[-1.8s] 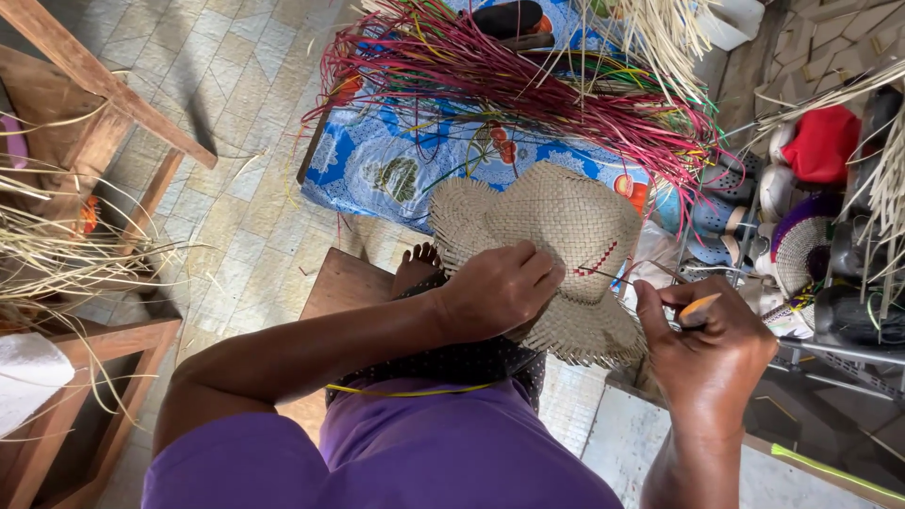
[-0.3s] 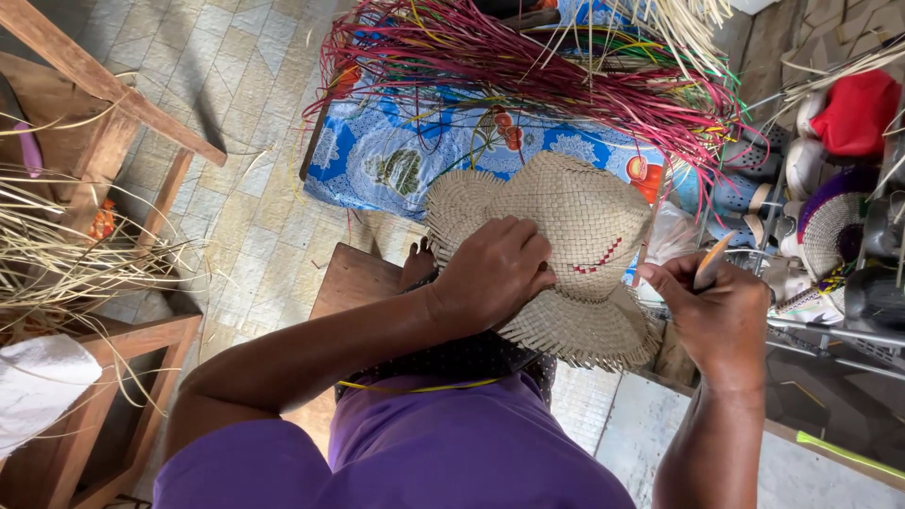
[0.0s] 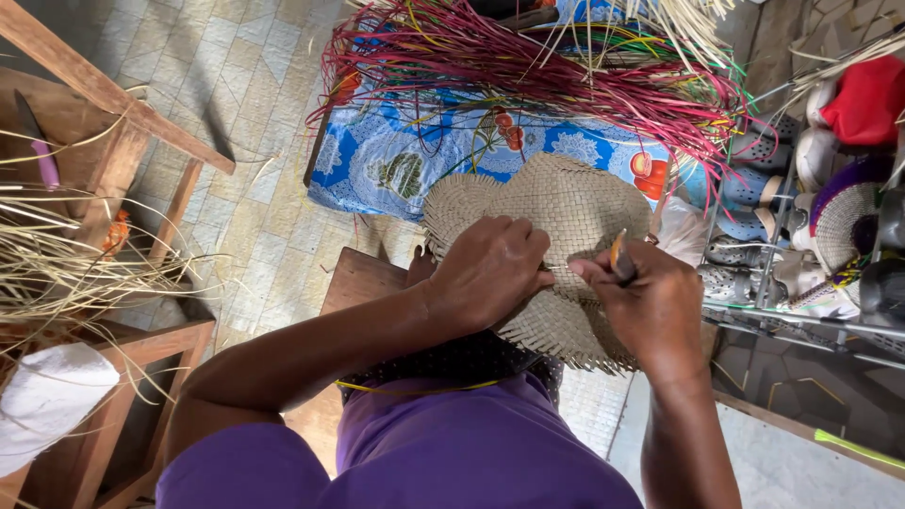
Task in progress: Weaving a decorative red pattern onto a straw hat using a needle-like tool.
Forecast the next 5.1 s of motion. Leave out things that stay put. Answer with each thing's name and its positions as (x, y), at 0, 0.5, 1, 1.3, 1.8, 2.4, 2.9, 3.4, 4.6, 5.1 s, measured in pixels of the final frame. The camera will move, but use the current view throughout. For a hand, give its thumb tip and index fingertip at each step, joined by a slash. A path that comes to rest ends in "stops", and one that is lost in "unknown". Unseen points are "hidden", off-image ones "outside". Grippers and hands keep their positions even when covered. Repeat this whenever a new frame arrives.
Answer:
red straw strip: (566, 266) (520, 264) (531, 266) (523, 263) (461, 254) (553, 246) (455, 270) (551, 244) (539, 228) (495, 279)
pointed weaving tool with dark handle: (621, 259) (607, 254) (610, 253) (609, 251) (606, 250) (617, 251) (611, 244) (617, 250) (610, 246) (610, 243)
left hand: (554, 281)/(526, 260) (473, 261)/(462, 276) (507, 271)/(502, 262) (496, 258)/(492, 263) (329, 238)/(322, 245) (544, 270)/(526, 264) (384, 269)/(380, 274) (542, 257)/(523, 259) (536, 267)/(523, 263) (478, 257)/(451, 258)
right hand: (576, 263)/(597, 269) (598, 270)/(602, 268) (588, 278)/(603, 260) (579, 280)/(600, 256) (579, 277)/(601, 261) (591, 267)/(603, 272) (591, 264)/(612, 269) (588, 257)/(598, 267) (595, 263)/(610, 274) (574, 262)/(612, 272)

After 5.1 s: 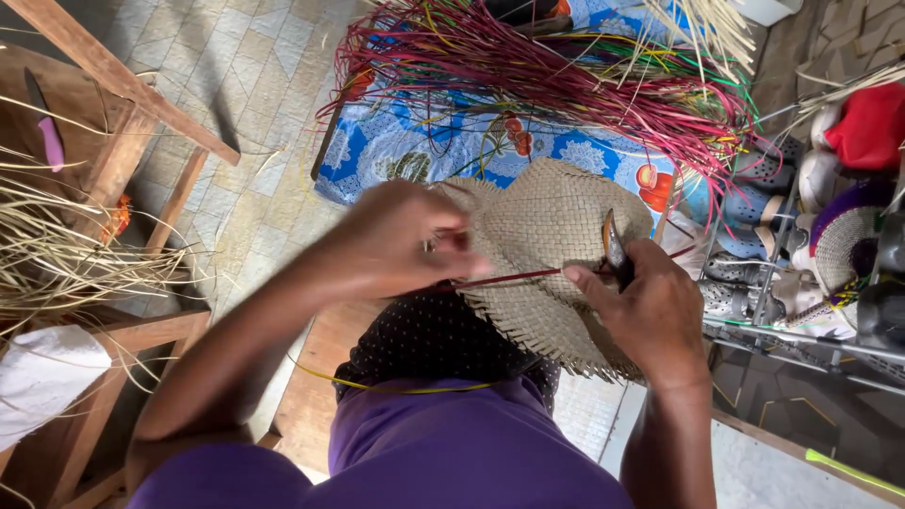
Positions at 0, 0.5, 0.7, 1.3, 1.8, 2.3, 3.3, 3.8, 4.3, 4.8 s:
woven straw hat: (552, 260) (545, 256) (545, 255) (549, 258) (546, 255) (545, 252) (540, 242) (545, 236) stops
red straw strip: (502, 279) (552, 257) (511, 266) (564, 255) (510, 265) (501, 257) (550, 247) (556, 242) (531, 249) (554, 236)
pointed weaving tool with dark handle: (615, 249) (613, 255) (618, 252) (619, 255) (615, 250) (612, 246) (614, 250) (623, 238) (622, 227) (623, 237)
left hand: (486, 256)/(459, 256) (540, 268)/(526, 272) (477, 268)/(465, 277) (558, 263)/(536, 260) (472, 264)/(464, 276) (496, 227)/(477, 226) (558, 269)/(535, 268) (546, 253)/(536, 259) (510, 246)/(487, 245) (544, 248)/(524, 252)
right hand: (579, 266)/(616, 277) (602, 268)/(609, 280) (609, 263)/(616, 277) (594, 266)/(599, 275) (601, 264)/(601, 273) (562, 266)/(602, 270) (592, 259)/(614, 278) (590, 251)/(606, 258) (577, 247)/(607, 247) (593, 250)/(599, 256)

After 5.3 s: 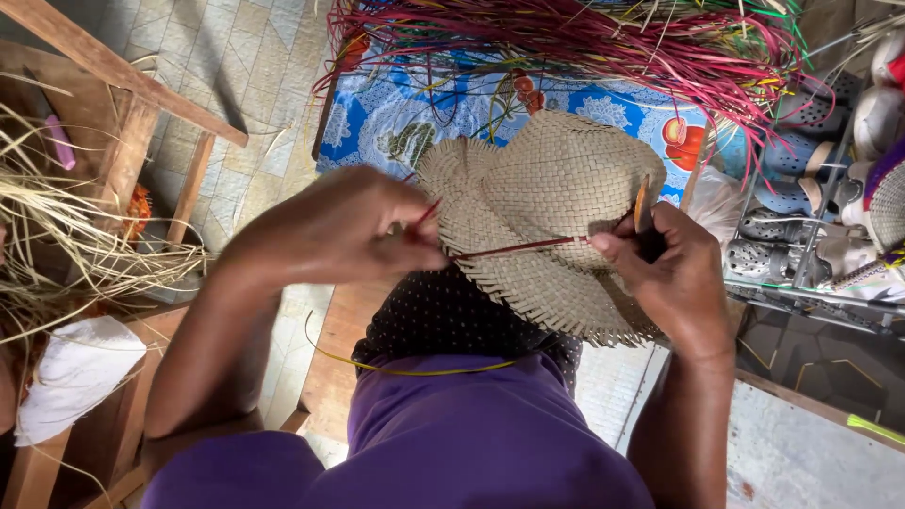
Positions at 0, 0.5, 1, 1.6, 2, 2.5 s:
red straw strip: (502, 250) (584, 224) (528, 245) (579, 222) (557, 224) (558, 221)
pointed weaving tool with dark handle: (643, 213) (654, 217) (653, 213) (657, 211) (659, 209) (734, 246)
left hand: (435, 258)/(430, 258) (570, 227)/(549, 240) (496, 252)/(479, 259) (567, 224)/(535, 236) (553, 232)/(516, 239) (541, 238)/(517, 240)
right hand: (599, 237)/(619, 238) (621, 234)/(622, 237) (623, 229)/(621, 234) (624, 232)/(622, 239) (646, 225)/(628, 243) (733, 270)/(708, 248)

